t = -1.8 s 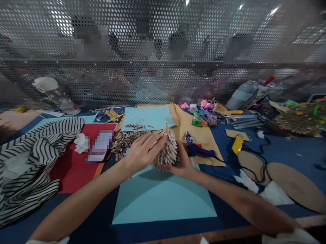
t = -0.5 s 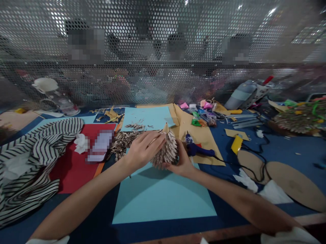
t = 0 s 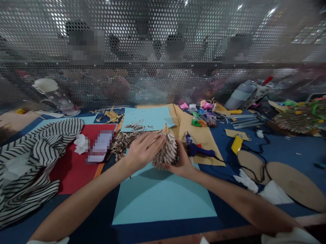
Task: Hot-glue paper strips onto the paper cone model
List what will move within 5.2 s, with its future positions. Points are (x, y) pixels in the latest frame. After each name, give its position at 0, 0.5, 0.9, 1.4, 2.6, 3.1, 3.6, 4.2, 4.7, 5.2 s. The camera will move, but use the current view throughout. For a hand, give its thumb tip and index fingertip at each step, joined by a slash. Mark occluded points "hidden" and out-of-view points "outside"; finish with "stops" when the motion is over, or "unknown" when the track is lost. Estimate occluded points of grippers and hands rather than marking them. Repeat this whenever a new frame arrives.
spiky paper cone model: (166, 149) (165, 149) (165, 149) (165, 147) (163, 146) (160, 149) stops
left hand: (161, 144)/(167, 139) (159, 144)/(166, 138) (160, 144)/(167, 137) (162, 142)/(167, 136) (140, 134)/(142, 133) (140, 133)/(141, 134) (136, 130)/(137, 130) stops
right hand: (163, 165)/(171, 139) (162, 165)/(171, 138) (163, 165)/(171, 138) (162, 164)/(171, 137) (163, 160)/(171, 137) (161, 164)/(168, 137) (164, 161)/(173, 135) (192, 149)/(188, 136) (198, 151)/(192, 143) (188, 148)/(186, 144)

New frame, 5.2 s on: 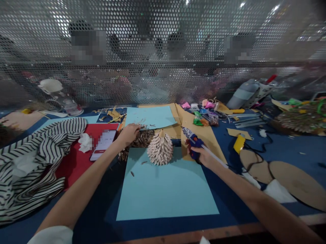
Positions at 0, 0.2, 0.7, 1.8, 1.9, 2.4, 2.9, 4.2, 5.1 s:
small brown paper strip: hidden hidden hidden (141, 125) (141, 126) (142, 126) (143, 128) (143, 124) (138, 136)
left hand: (138, 130)/(140, 131) (138, 130)/(140, 131) (136, 130)/(140, 130) (142, 127)/(141, 129) (143, 127)/(141, 130) (144, 130)/(141, 129) (144, 131)/(144, 131) (143, 124)/(142, 125) (143, 138)/(140, 139)

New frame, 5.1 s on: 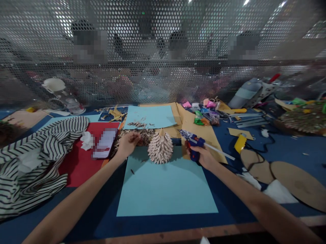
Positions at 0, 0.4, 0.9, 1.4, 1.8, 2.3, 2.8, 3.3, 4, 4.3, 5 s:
blue hot glue gun: (195, 140) (195, 140) (194, 140) (194, 140) (194, 140) (194, 140) (194, 140) (194, 140) (193, 141) (193, 141) (190, 156)
small brown paper strip: (138, 135) (138, 135) (139, 134) (138, 128) (137, 129) (137, 129) (136, 128) (138, 129) (140, 130) (139, 131) (154, 148)
left hand: (143, 136)/(140, 138) (140, 136)/(138, 137) (141, 135)/(142, 138) (138, 129)/(138, 126) (138, 129)/(137, 130) (139, 129)/(134, 133) (138, 128)/(135, 131) (139, 130)/(137, 131) (140, 130)/(138, 132) (141, 132)/(139, 133) (153, 148)/(154, 148)

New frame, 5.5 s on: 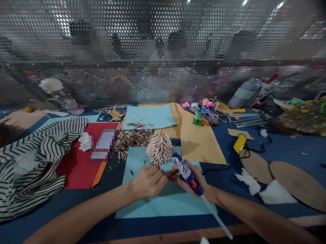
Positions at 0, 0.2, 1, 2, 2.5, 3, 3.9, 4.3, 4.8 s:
spiky paper cone model: (160, 148) (160, 148) (160, 148) (160, 148) (160, 148) (160, 148) (160, 147) (165, 140) (163, 139)
blue hot glue gun: (186, 174) (186, 174) (196, 162) (200, 152) (199, 151) (197, 154) (192, 148) (190, 146) (190, 143)
small brown paper strip: (170, 178) (170, 178) (165, 165) hidden hidden hidden hidden hidden hidden
left hand: (169, 176)/(162, 182) (168, 177)/(163, 182) (162, 163)/(157, 168) (138, 124)/(134, 130) (147, 99)/(144, 103) (160, 140)/(161, 129) (153, 154)/(154, 157) (158, 148)/(158, 152) (157, 148)/(157, 150)
right hand: (175, 180)/(176, 174) (176, 183)/(176, 175) (180, 162)/(182, 161) (183, 154)/(186, 155) (182, 154)/(185, 156) (180, 158)/(183, 156) unknown

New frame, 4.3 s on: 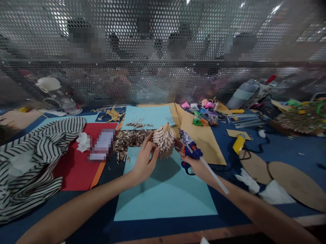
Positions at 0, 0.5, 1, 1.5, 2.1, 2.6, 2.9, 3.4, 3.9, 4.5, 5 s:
blue hot glue gun: (190, 146) (190, 144) (200, 156) (193, 161) (192, 160) (192, 159) (193, 159) (193, 159) (193, 160) (189, 162) (189, 162)
small brown paper strip: hidden hidden (160, 156) (154, 148) (157, 149) (161, 150) (161, 150) (161, 152) (159, 152) (161, 154) (162, 154)
left hand: (157, 149)/(158, 153) (156, 149)/(157, 151) (159, 156)/(157, 158) (152, 150)/(156, 148) (154, 152)/(156, 152) (157, 153)/(160, 151) stops
right hand: (181, 155)/(182, 150) (182, 152)/(183, 149) (189, 156)/(192, 158) (180, 165)/(185, 167) (182, 163)/(187, 171) (184, 162)/(187, 172) (184, 162)/(188, 172) (184, 163)/(188, 171) (183, 165)/(186, 169) (182, 167)/(183, 168) (181, 168)/(184, 170)

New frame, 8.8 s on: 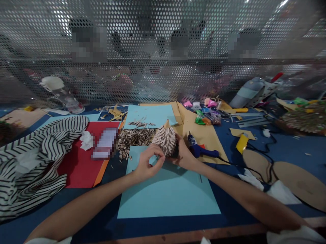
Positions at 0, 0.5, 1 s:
small brown paper strip: (166, 155) (165, 134) (165, 133)
left hand: (164, 158)/(164, 159) (162, 144)/(167, 140) (163, 142)/(168, 138)

